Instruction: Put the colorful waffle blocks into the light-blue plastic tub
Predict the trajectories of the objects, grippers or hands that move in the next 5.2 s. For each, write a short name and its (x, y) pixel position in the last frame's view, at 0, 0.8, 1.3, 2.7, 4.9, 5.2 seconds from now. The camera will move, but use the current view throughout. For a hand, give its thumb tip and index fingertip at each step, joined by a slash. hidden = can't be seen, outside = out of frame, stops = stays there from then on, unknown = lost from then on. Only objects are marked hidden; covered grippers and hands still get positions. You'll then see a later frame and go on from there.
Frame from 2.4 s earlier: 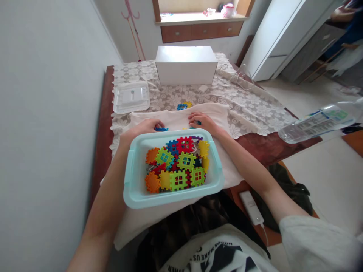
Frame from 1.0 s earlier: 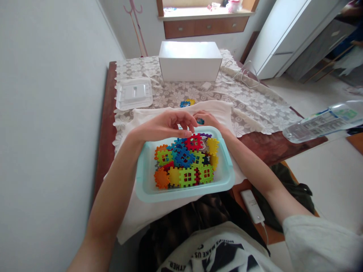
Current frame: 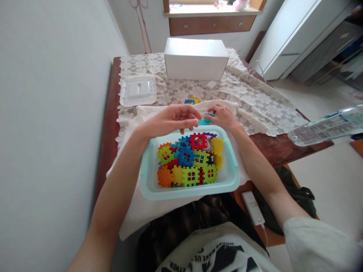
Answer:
teal waffle block: (209, 117) (209, 118) (208, 117) (219, 126) (211, 143) (211, 143)
right hand: (204, 117)/(207, 114) (201, 120)/(202, 117) (200, 119)/(202, 114) (220, 124)/(213, 122) (193, 119)/(202, 123) (196, 116)/(204, 121)

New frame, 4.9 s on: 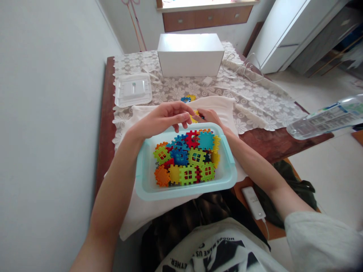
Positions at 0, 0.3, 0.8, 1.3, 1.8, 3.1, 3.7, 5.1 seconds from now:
yellow waffle block with gray window block: (196, 117) (196, 115) (197, 113) (198, 110) (208, 101) (206, 169) stops
right hand: (189, 117)/(199, 121) (192, 114)/(201, 119) (193, 111)/(195, 110) (196, 107)/(198, 105) (210, 95)/(209, 98) (216, 120)/(202, 125) (203, 131)/(198, 124) (207, 133)/(204, 131)

